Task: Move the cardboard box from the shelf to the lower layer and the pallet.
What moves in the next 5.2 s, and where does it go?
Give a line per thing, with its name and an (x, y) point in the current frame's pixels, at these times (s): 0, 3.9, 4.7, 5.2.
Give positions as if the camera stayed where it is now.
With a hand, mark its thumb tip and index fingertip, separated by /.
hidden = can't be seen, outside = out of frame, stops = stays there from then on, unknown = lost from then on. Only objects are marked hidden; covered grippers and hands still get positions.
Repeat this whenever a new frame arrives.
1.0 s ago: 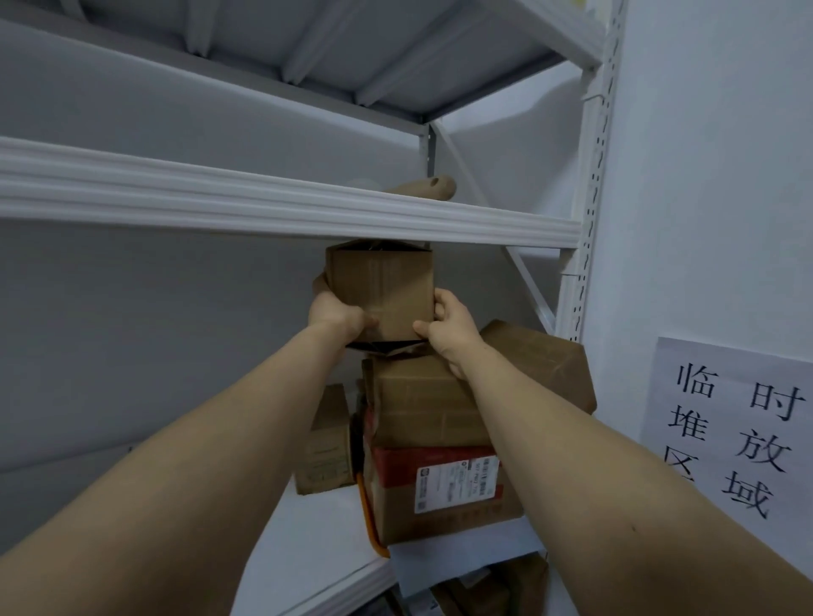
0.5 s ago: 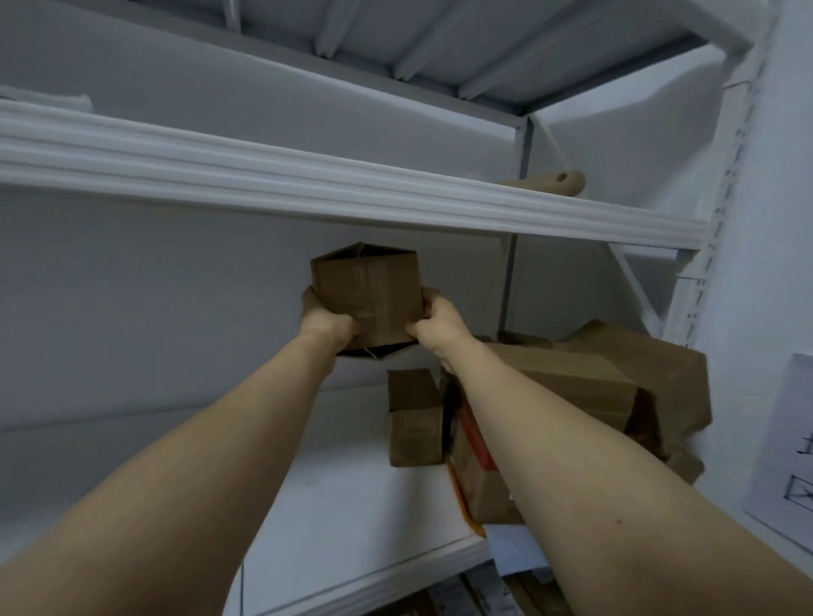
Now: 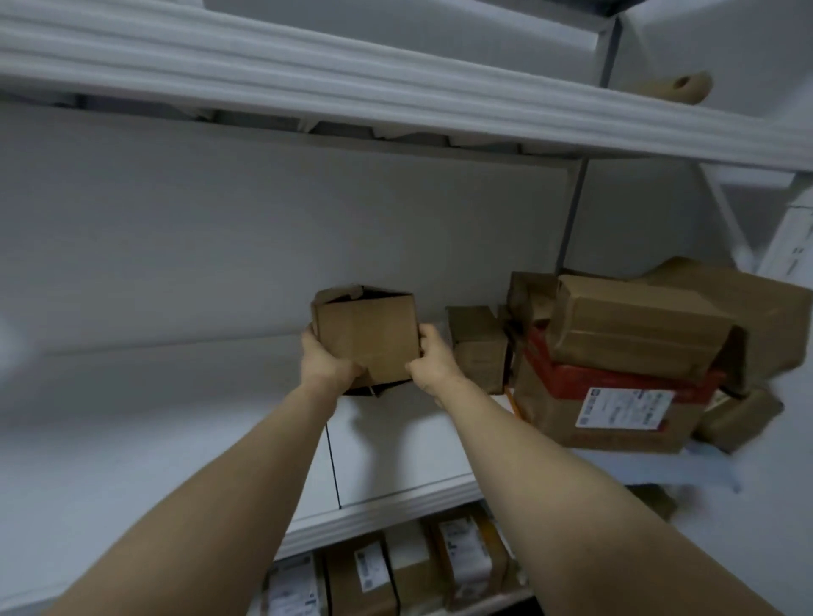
long cardboard box with loose flaps: (367, 338) (339, 373) stops
plain cardboard box with clear tape: (747, 311) (650, 531) (445, 418) (432, 422)
orange tray covered with a white sheet: (642, 464) (642, 464) (642, 464) (662, 465)
left hand: (367, 363)/(325, 328) (579, 455)/(568, 449) (465, 411)/(438, 397) unknown
right hand: (413, 367)/(412, 332) (719, 489)/(713, 502) (513, 440)/(502, 464) unknown

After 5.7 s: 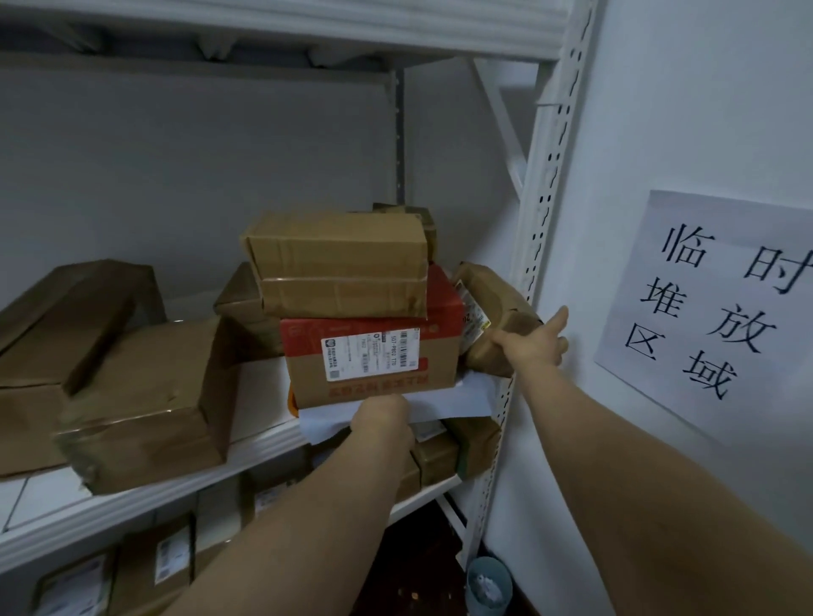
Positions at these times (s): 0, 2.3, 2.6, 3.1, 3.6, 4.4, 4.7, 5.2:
red-topped cardboard box: (372, 349) (372, 349) (372, 349) (372, 349) (372, 349) (372, 349) (372, 349) (309, 271)
crumpled brown parcel: (495, 318) (374, 323) (371, 328) (378, 326) (370, 318) (363, 316) (343, 308) (342, 333)
small cardboard box with white label: (409, 222) (409, 222) (409, 222) (409, 222) (409, 222) (409, 222) (409, 222) (344, 231)
orange tray covered with a white sheet: (394, 406) (303, 367) (264, 357) (274, 360) (280, 359) (269, 349) (255, 339) (244, 314)
left hand: (410, 402)/(383, 405) (305, 357)/(265, 356) (354, 369)/(284, 359) (339, 373)/(330, 364) (337, 374)/(313, 356) (337, 370)/(300, 349) (296, 353)/(267, 325) (286, 252)/(284, 253)
right hand: (488, 330)/(563, 308) (369, 299)/(386, 301) (352, 311)/(371, 280) (354, 340)/(369, 281) (340, 332)/(372, 270) (333, 326)/(365, 270) (324, 325)/(353, 273) (330, 234)/(343, 214)

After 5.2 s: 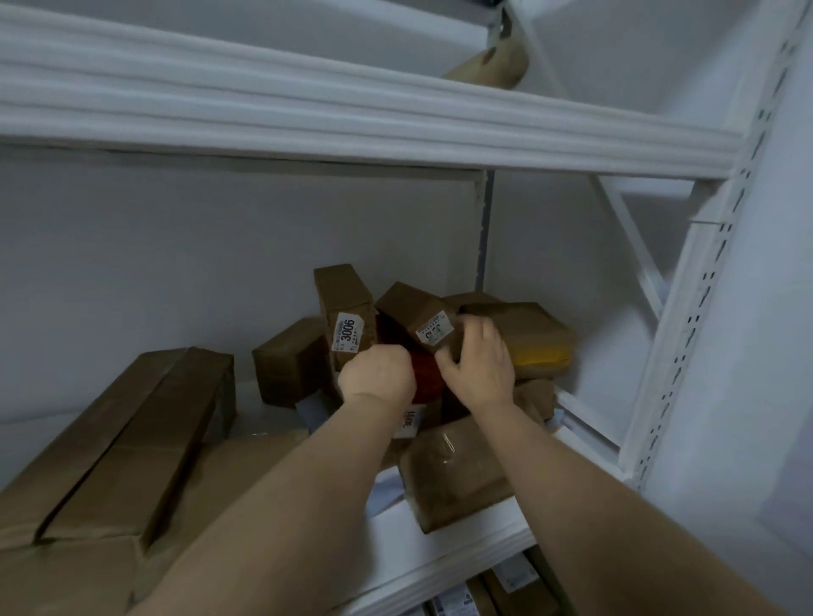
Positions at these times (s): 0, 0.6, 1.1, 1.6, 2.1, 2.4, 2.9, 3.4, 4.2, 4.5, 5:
narrow cardboard box labelled 3006: (346, 311) (346, 311) (346, 311) (346, 311) (346, 311) (346, 311) (349, 316) (365, 292) (562, 293) (568, 282) (563, 261)
red-topped cardboard box: (417, 387) (387, 373) stops
crumpled brown parcel: (457, 472) (484, 457) (491, 457) (486, 452) (482, 455) (480, 458) (471, 468) (471, 464) (507, 365) (484, 274) (482, 249)
small cardboard box with white label: (418, 318) (423, 314) (424, 312) (438, 284) (429, 313) (417, 318) (437, 344) stops
left hand: (396, 366)/(391, 366) (496, 466)/(476, 424) (493, 473)/(480, 381) (473, 477)/(449, 379) (469, 477)/(449, 386) (470, 478)/(450, 388) (465, 480)/(460, 386) (468, 493)/(461, 401) (490, 341)/(469, 336) (469, 257)/(438, 263) (497, 232)/(462, 247)
right hand: (443, 347)/(456, 323) (414, 345)/(420, 294) (405, 334)/(419, 297) (444, 268)/(465, 260) (430, 305)/(443, 289) (426, 327)/(444, 300) (326, 305)/(343, 264) (362, 278)/(390, 262) (599, 286)/(586, 294) (602, 278)/(587, 291) (616, 272)/(587, 277)

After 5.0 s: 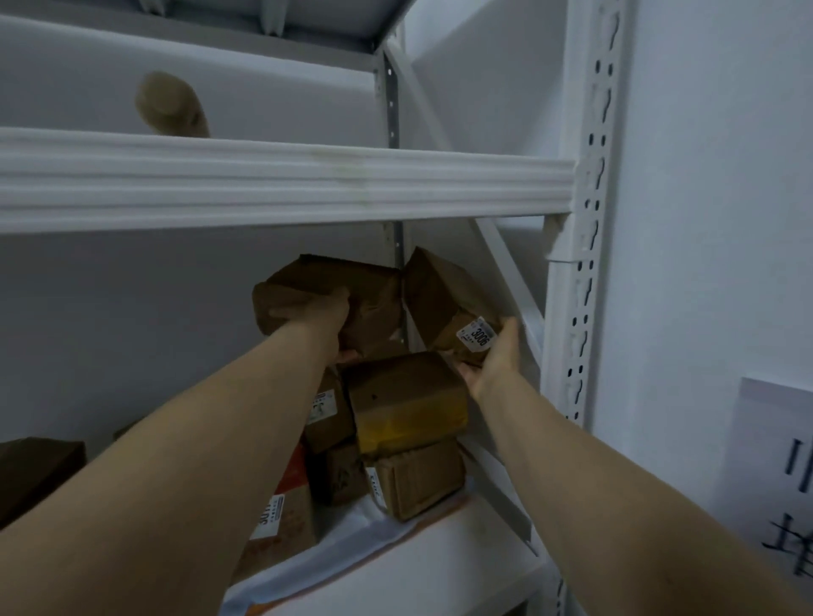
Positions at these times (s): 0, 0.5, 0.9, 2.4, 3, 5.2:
narrow cardboard box labelled 3006: (451, 306) (447, 322) (444, 324) (452, 318) (455, 321) (448, 346)
crumpled brown parcel: (333, 305) (350, 317) (362, 321) (372, 323) (383, 328) (400, 307)
left hand: (352, 283)/(326, 300) (389, 296)/(357, 306) (350, 338)/(341, 340) (350, 305)/(336, 296) (365, 316)/(349, 320) outside
right hand: (500, 316)/(479, 322) (476, 313)/(469, 327) (465, 313)/(454, 321) (478, 318)/(462, 324) (473, 315)/(463, 326) (77, 553)/(93, 563)

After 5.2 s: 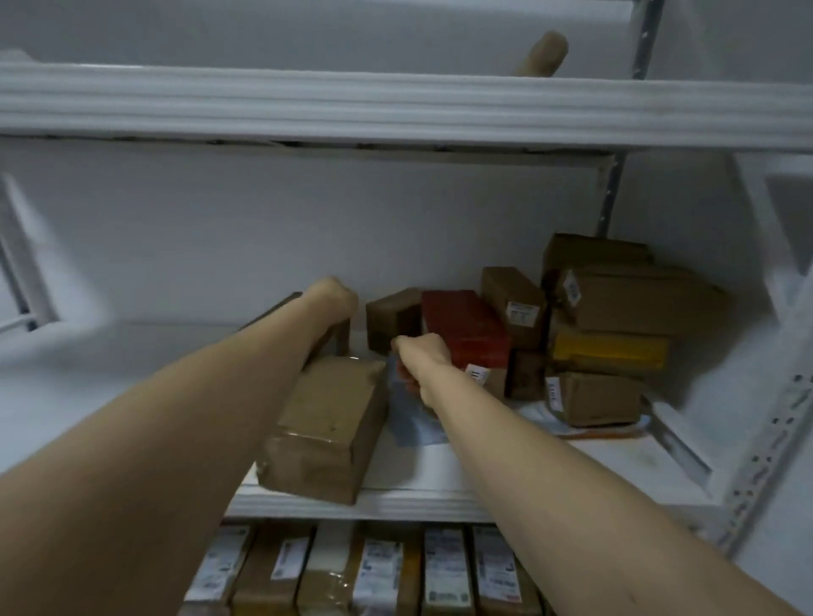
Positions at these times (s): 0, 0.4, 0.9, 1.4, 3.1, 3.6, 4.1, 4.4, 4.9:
long cardboard box with loose flaps: (305, 328) (305, 328) (233, 360) (242, 295) (485, 298) (475, 293) (468, 284) stops
plain cardboard box with clear tape: (327, 425) (327, 425) (327, 425) (327, 425) (327, 425) (327, 425) (334, 433) (329, 417) (300, 316)
left hand: (351, 297)/(338, 301) (219, 349)/(198, 355) (218, 349)/(202, 374) (216, 285)/(197, 300) (467, 250)/(453, 269) (397, 280)/(391, 286) (377, 417)/(339, 402) (360, 376)/(327, 390) (279, 277)/(273, 326)
right hand: (396, 346)/(396, 358) (313, 339)/(310, 336) (243, 348)/(267, 348) (256, 291)/(298, 275) (524, 243)/(534, 256) (459, 252)/(463, 239) (390, 366)/(394, 372) (373, 393)/(376, 410) (339, 298)/(362, 307)

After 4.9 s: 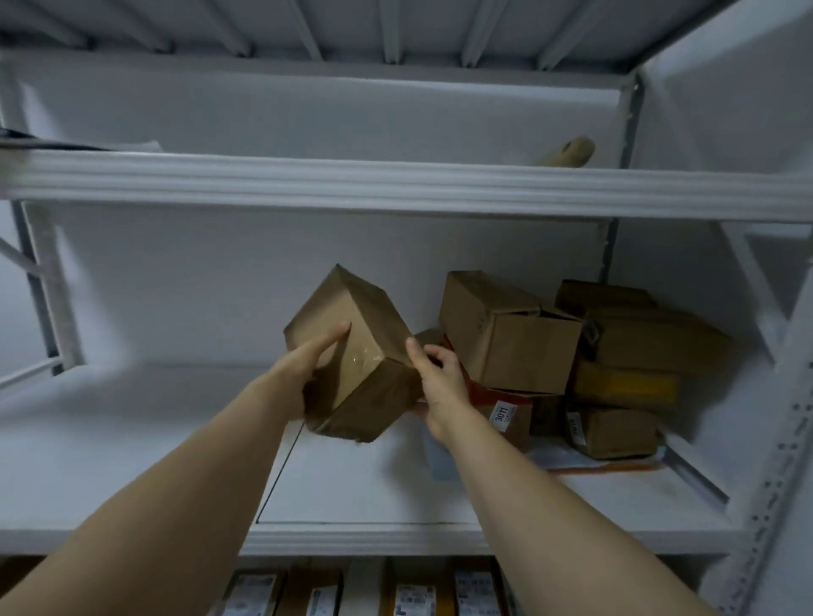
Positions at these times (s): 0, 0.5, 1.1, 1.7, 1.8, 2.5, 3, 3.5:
plain cardboard box with clear tape: (353, 356) (405, 331) (581, 364) (743, 347) (731, 331) (667, 283) (639, 286) (624, 280)
left hand: (356, 322)/(336, 365) (363, 306)/(360, 321) (472, 298)/(496, 344) (551, 314)/(547, 311) (557, 318)/(549, 307) (659, 285)/(643, 273) (621, 277)/(605, 269) (602, 276)/(596, 279)
right hand: (401, 340)/(414, 347) (402, 322)/(423, 325) (669, 337)/(633, 374) outside outside (743, 237)/(718, 276) (698, 250)/(691, 269) (678, 266)/(682, 271)

